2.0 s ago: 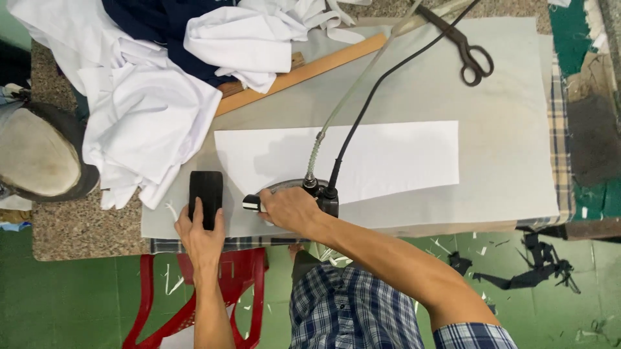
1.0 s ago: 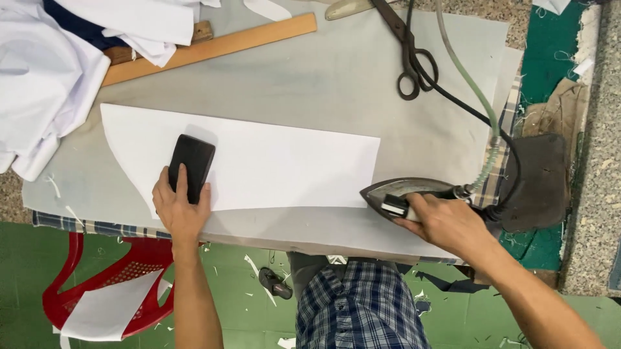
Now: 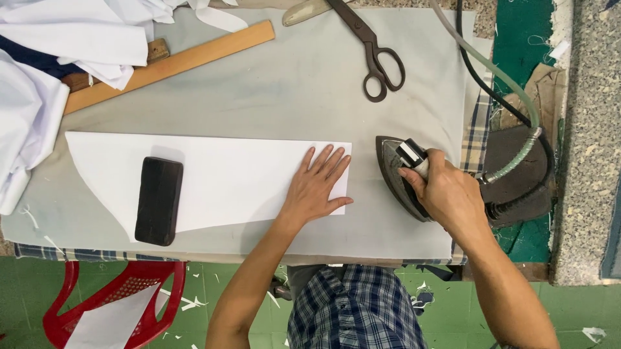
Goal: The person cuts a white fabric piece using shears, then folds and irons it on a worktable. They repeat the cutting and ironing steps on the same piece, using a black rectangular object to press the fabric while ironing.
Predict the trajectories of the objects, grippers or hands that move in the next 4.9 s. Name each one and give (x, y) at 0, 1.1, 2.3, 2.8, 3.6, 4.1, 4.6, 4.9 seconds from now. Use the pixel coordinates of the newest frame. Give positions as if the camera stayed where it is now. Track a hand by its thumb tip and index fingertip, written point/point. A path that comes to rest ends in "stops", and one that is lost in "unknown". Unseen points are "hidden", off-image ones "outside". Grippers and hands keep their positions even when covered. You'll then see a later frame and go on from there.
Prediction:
steam iron: (422, 180) (417, 180) (343, 192) (335, 199) (118, 218) (83, 193) (61, 156) (75, 166)
black rectangular pressing block: (159, 201) (159, 201) (169, 178) (171, 178) (19, 214) (12, 212) (15, 209) (28, 209)
left hand: (355, 200)/(351, 156) (341, 193)/(333, 151) (193, 186)/(179, 161) (194, 188)/(175, 161) (54, 211)/(18, 199) (51, 213)/(17, 198) (52, 212)/(17, 197) (60, 211)/(25, 197)
right hand: (402, 173)/(429, 163) (400, 173)/(427, 162) (336, 169)/(361, 177) (317, 186)/(344, 182) (74, 222)/(105, 197) (47, 183)/(74, 181) (13, 142)/(39, 139) (24, 152)/(59, 153)

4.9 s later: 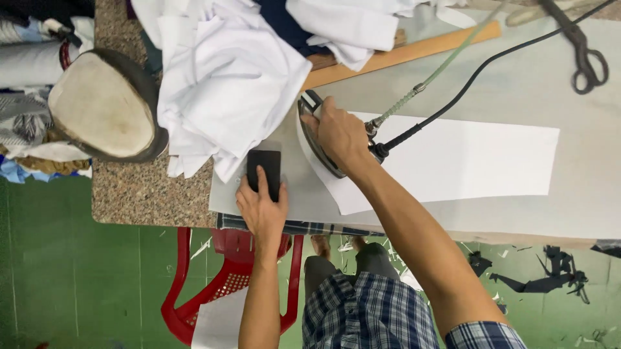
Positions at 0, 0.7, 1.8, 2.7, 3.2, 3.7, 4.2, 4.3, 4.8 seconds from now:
steam iron: (332, 136) (591, 155) outside outside stops
black rectangular pressing block: (263, 177) (463, 168) (475, 91) stops
large tailor shears: (577, 41) (577, 41) (577, 41) (568, 31) (615, 144) outside outside outside (620, 156)
left hand: (280, 183)/(260, 166) (470, 181)/(465, 156) (485, 171)/(471, 163) (477, 191)/(455, 191) (565, 175)/(558, 174) (559, 174)/(552, 173) (558, 175)/(551, 173) stops
right hand: (304, 118)/(327, 122) (593, 142)/(603, 141) outside (578, 81)/(580, 41) outside outside outside outside outside

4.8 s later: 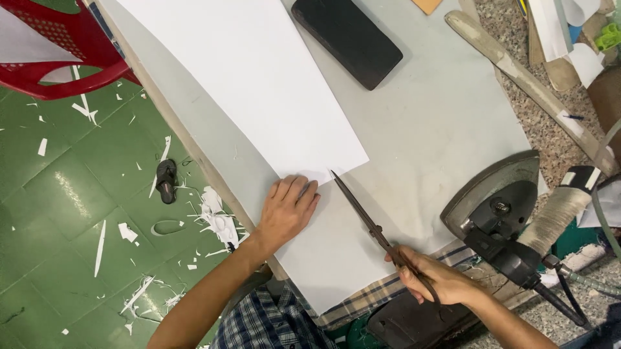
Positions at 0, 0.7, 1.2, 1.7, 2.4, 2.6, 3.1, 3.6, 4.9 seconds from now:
large tailor shears: (378, 236) (366, 227) (365, 226) (366, 224) (374, 179) (379, 159) (390, 136) (389, 132) (401, 134)
left hand: (317, 192)/(314, 184) (316, 192)/(314, 183) (316, 191)/(314, 183) (316, 192)/(313, 182) (310, 188)/(299, 177) stops
right hand: (400, 271)/(384, 264) (388, 264)/(368, 253) (380, 260)/(371, 258) (383, 258)/(373, 260) (399, 210)/(399, 220) (410, 184)/(401, 186) (427, 154)/(414, 154) (428, 160)/(414, 143) (439, 166)/(436, 148)

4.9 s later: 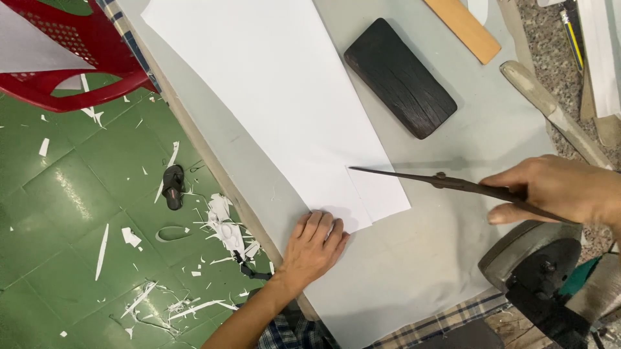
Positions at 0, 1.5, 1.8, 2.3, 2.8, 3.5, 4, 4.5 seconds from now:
steam iron: (545, 279) (545, 279) (545, 279) (545, 279) (545, 279) (551, 267) (534, 276) (333, 203)
white fabric sleeve piece: (278, 99) (284, 91) (304, 93) (311, 60) (277, 86) (274, 65) stops
large tailor shears: (446, 182) (484, 107) stops
left hand: (348, 232)/(340, 221) outside outside outside outside (199, 19)/outside (303, 198)/(328, 157) (222, 31)/outside
right hand: (486, 220)/(477, 195) (367, 166)/(405, 151) (394, 181)/(409, 186) (370, 254)/(358, 240) (311, 241)/(321, 226) (513, 287)/(606, 307) (578, 260)/(578, 277) (323, 192)/(362, 192)

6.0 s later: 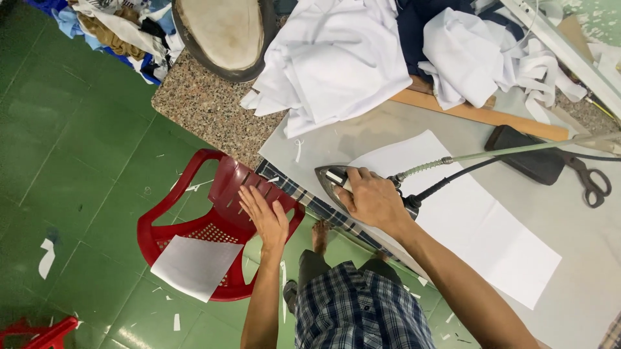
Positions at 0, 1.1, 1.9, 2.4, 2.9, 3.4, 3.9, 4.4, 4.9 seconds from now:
steam iron: (359, 192) (458, 245) (514, 267) (483, 248) (406, 212) (402, 219) (371, 207) (348, 193) (339, 185)
black rectangular pressing block: (525, 154) (525, 154) (528, 161) (360, 201) (361, 256) (457, 268) (424, 240) (412, 233) (412, 231)
left hand: (275, 201)/(251, 186) (384, 190)/(374, 162) (501, 171)/(518, 147) (373, 205)/(338, 185) (363, 274)/(355, 244) (481, 272)/(476, 245) (427, 244)/(447, 233) (424, 242)/(435, 220) (418, 245)/(434, 232)
right hand: (338, 190)/(349, 174) (413, 243)/(427, 231) (461, 267)/(472, 256) (436, 247)/(450, 237) (377, 213)/(388, 199) (369, 213)/(387, 200) (343, 200)/(359, 190) (322, 191)/(336, 178) (311, 187)/(325, 170)

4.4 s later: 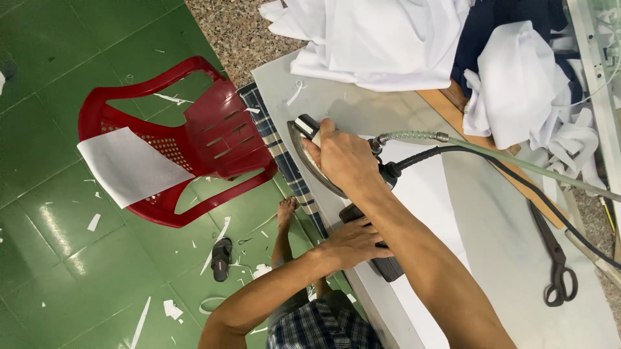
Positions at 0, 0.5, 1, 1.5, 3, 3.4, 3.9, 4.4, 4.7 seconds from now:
steam iron: (332, 157) (327, 145) (342, 122) (452, 207) outside outside outside outside outside
black rectangular pressing block: (373, 242) (373, 241) (381, 213) (379, 144) (495, 288) (461, 322) outside outside outside
left hand: (379, 259)/(402, 242) (371, 260)/(394, 254) (397, 233)/(397, 224) (365, 165)/(371, 140) (435, 259)/(463, 257) (401, 285)/(425, 296) (402, 323)/(426, 333) (401, 323)/(426, 332) (396, 320)/(426, 333)
right hand: (306, 144)/(327, 140) (296, 133)/(320, 125) (311, 111)/(334, 103) (445, 187)/(468, 191) outside outside outside outside outside

